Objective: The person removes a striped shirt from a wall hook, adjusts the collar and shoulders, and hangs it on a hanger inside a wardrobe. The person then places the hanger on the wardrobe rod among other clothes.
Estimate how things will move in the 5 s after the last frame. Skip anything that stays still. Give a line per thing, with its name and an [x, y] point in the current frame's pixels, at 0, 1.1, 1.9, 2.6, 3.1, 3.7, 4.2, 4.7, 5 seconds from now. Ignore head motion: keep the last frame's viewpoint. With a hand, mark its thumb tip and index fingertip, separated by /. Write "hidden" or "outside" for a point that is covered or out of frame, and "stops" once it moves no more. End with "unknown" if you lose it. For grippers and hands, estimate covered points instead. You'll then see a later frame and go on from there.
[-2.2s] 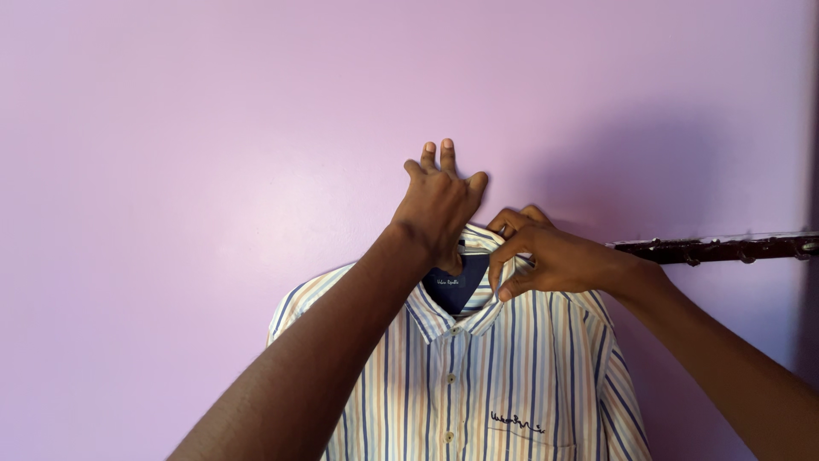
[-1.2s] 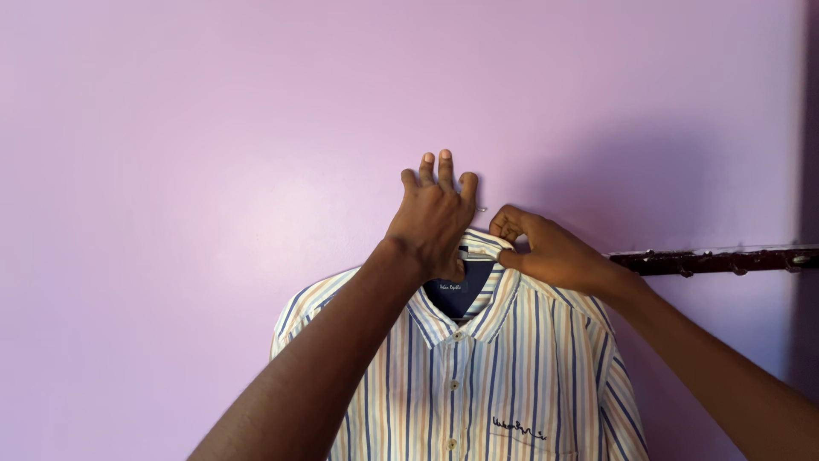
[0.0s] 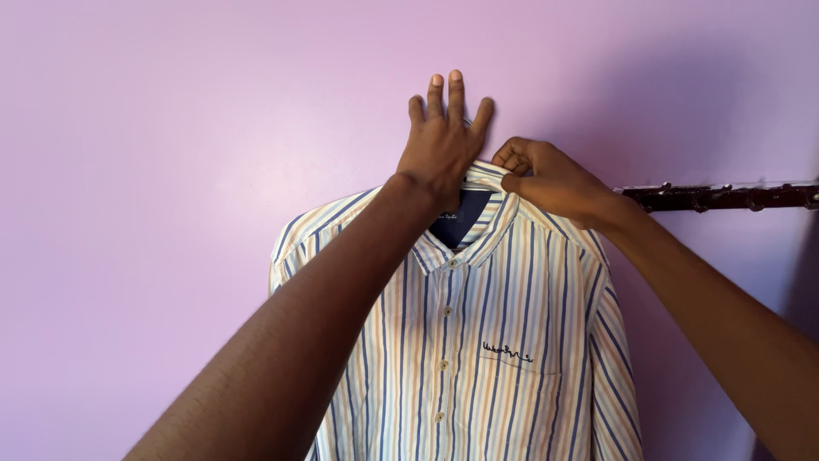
left hand: [446, 191]/[483, 94] [444, 206]/[463, 104] [444, 206]/[462, 106] [450, 208]/[467, 108] [452, 210]/[467, 109] [455, 210]/[469, 113] [452, 212]/[466, 113] [452, 212]/[461, 111] [449, 212]/[460, 110]
right hand: [500, 185]/[496, 177] [496, 203]/[493, 201] [499, 205]/[492, 207] [494, 223]/[502, 214] [505, 164]/[507, 185] [508, 196]/[518, 191] [503, 197]/[522, 197] [505, 205]/[514, 199] [500, 231]/[476, 179]

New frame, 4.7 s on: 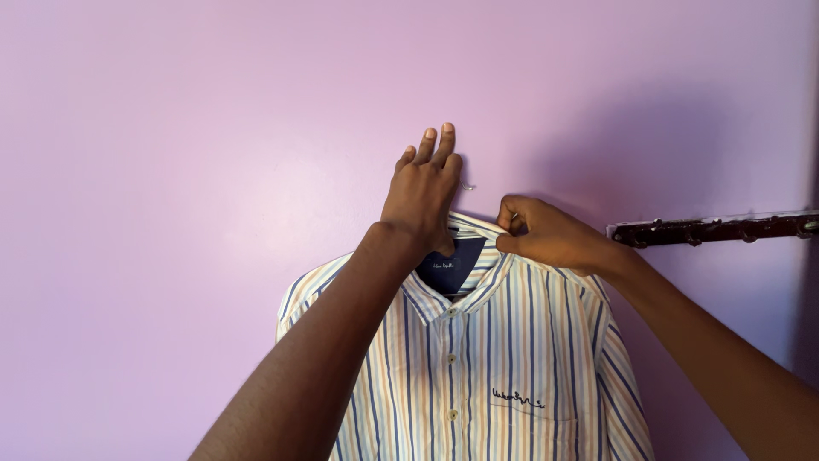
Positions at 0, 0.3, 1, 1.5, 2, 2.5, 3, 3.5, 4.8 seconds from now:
white shirt with blue and orange stripes: [461, 365] [456, 365] [456, 356] [456, 351] [453, 354] [451, 355] [451, 359] [454, 360] [445, 346]
left hand: [445, 254]/[447, 159] [442, 254]/[446, 157] [441, 254]/[446, 162] [441, 255]/[445, 163] [441, 257]/[444, 164] [442, 259]/[445, 163] [443, 261]/[444, 163] [442, 261]/[445, 163] [433, 258]/[443, 184]
right hand: [495, 245]/[505, 238] [491, 273]/[466, 223] [474, 240]/[478, 210] [482, 233]/[497, 227] [481, 261]/[482, 257] [483, 263]/[478, 258] [470, 243]/[487, 231] [480, 238]/[484, 244] [474, 243]/[499, 251]

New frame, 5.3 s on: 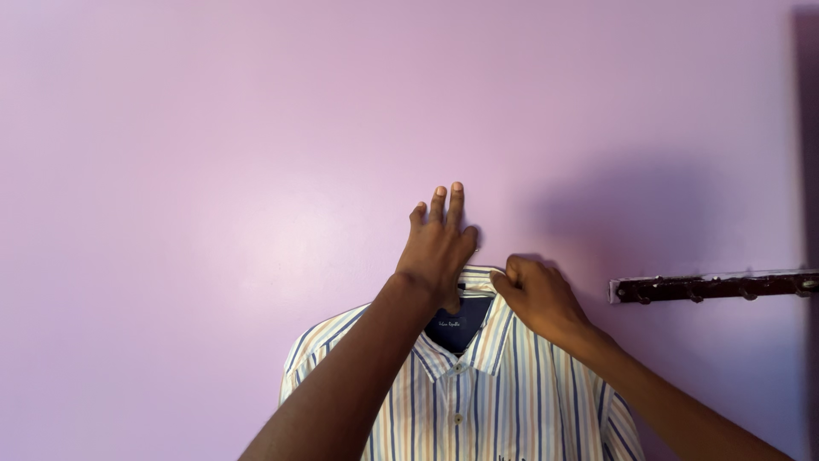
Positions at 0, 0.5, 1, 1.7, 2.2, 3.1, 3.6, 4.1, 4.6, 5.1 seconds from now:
left hand: [448, 308]/[456, 236] [455, 316]/[474, 243] [455, 313]/[463, 251] [457, 313]/[467, 251] [456, 315]/[478, 241] [299, 345]/[311, 337] [291, 353]/[292, 345] [366, 293]/[349, 294] [443, 314]/[433, 248] [440, 307]/[431, 257]
right hand: [494, 276]/[518, 297] [500, 286]/[498, 293] [494, 294]/[480, 273] [495, 298]/[497, 272] [481, 307]/[502, 303] [473, 296]/[493, 285] stops

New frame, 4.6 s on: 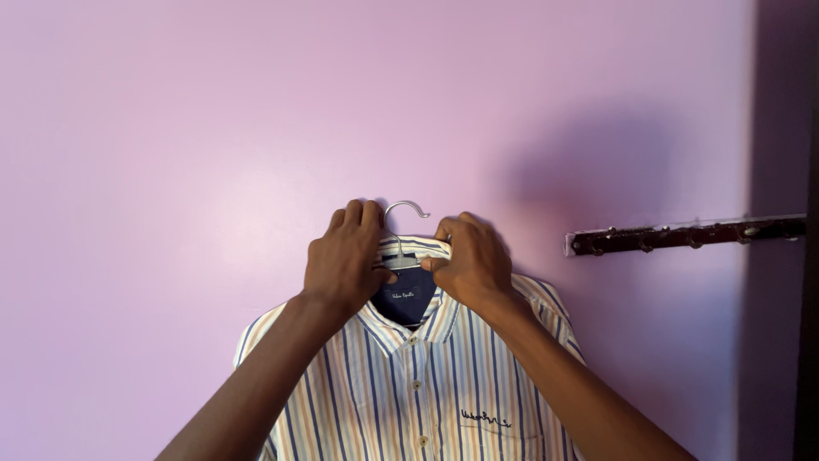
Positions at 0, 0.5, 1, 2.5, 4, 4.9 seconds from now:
white shirt with blue and orange stripes: [416, 378] [415, 380] [417, 374] [417, 375] [592, 432] [615, 460]
metal clothes hanger: [401, 260] [400, 261] [410, 264] [398, 266] [576, 328] [579, 296]
left hand: [390, 281]/[378, 215] [388, 275]/[377, 225] [421, 194]/[394, 234] [429, 213]/[388, 261] [545, 314]/[544, 329] [619, 312]/[589, 319]
right hand: [423, 266]/[441, 252] [422, 266]/[440, 250] [424, 268]/[439, 247] [420, 271]/[437, 253] [543, 292]/[576, 285] [577, 253]/[602, 253]

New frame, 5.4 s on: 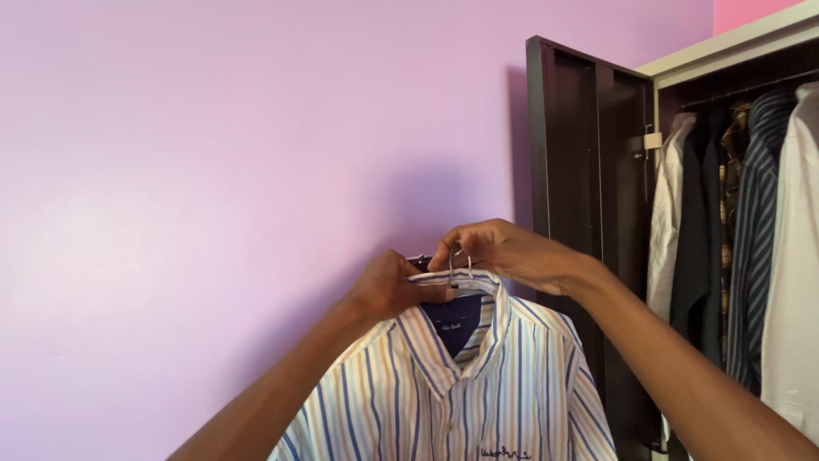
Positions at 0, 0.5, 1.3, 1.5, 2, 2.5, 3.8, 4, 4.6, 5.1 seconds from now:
white shirt with blue and orange stripes: [448, 391] [465, 387] [509, 375] [510, 373] [495, 374] [499, 387] outside outside outside outside
metal clothes hanger: [453, 282] [456, 316] [453, 297] [452, 298] [469, 330] [479, 328] [798, 251] outside outside outside
left hand: [449, 296]/[440, 294] [455, 327]/[422, 338] [474, 341]/[447, 332] [477, 344]/[449, 327] [470, 350]/[434, 355] [480, 341]/[452, 346] [665, 291]/[669, 295] [701, 279]/[701, 280] [781, 207]/[783, 209] [789, 200]/[790, 198]
right hand: [454, 239]/[446, 272] [448, 270]/[465, 278] [446, 268]/[482, 297] [443, 268]/[479, 301] [449, 278]/[450, 302] [455, 271]/[456, 297] outside outside outside outside

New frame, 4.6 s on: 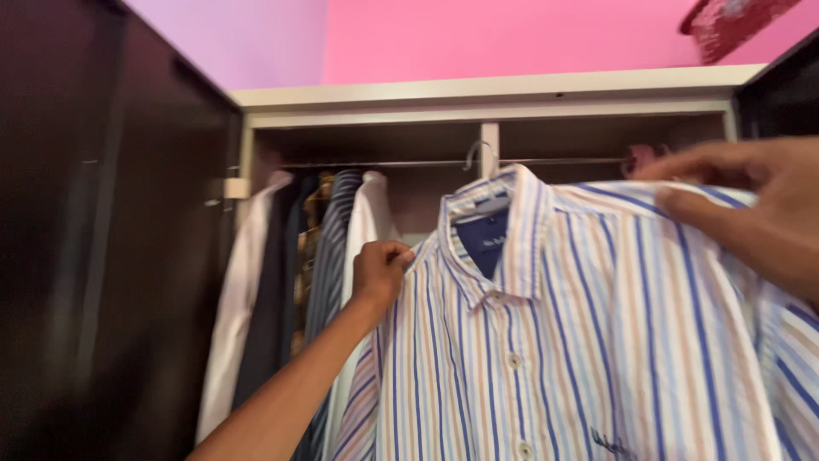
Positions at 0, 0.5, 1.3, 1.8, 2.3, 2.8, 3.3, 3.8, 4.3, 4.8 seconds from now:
white shirt with blue and orange stripes: [550, 339] [488, 308] [486, 287] [492, 293] [481, 268] [473, 277] [450, 283] [453, 276] [451, 268] [445, 260]
metal clothes hanger: [489, 201] [442, 198] [469, 179] [472, 186] [465, 184] [454, 188] [442, 192] stops
left hand: [410, 256]/[412, 258] [417, 248]/[417, 246] [444, 204]/[440, 199] [433, 211]/[430, 202] [427, 212]/[420, 202] [442, 205]/[447, 201] [428, 247]/[425, 201] [429, 293]/[417, 268] [433, 305]/[403, 281] [425, 232]/[408, 212]
right hand: [665, 202]/[651, 186] [495, 218]/[497, 206] [497, 204]/[499, 198] [501, 205]/[501, 202] [491, 207]/[490, 199] [471, 215]/[475, 214] [439, 246]/[454, 212] [460, 298]/[469, 285] [451, 300]/[471, 273] [449, 232]/[445, 203]

